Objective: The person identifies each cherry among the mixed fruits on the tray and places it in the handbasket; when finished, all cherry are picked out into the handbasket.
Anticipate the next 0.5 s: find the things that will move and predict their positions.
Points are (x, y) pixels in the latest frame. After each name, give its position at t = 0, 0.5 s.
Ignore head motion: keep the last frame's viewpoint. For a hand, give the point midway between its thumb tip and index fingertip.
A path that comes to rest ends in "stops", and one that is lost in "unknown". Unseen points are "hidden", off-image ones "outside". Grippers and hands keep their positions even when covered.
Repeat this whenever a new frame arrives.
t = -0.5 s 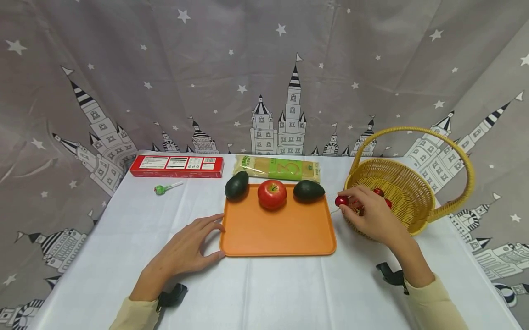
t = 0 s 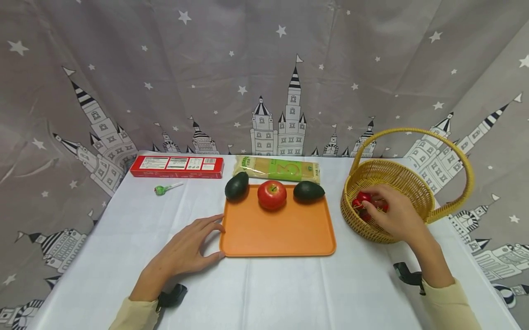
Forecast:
right hand: (353, 200) (364, 204)

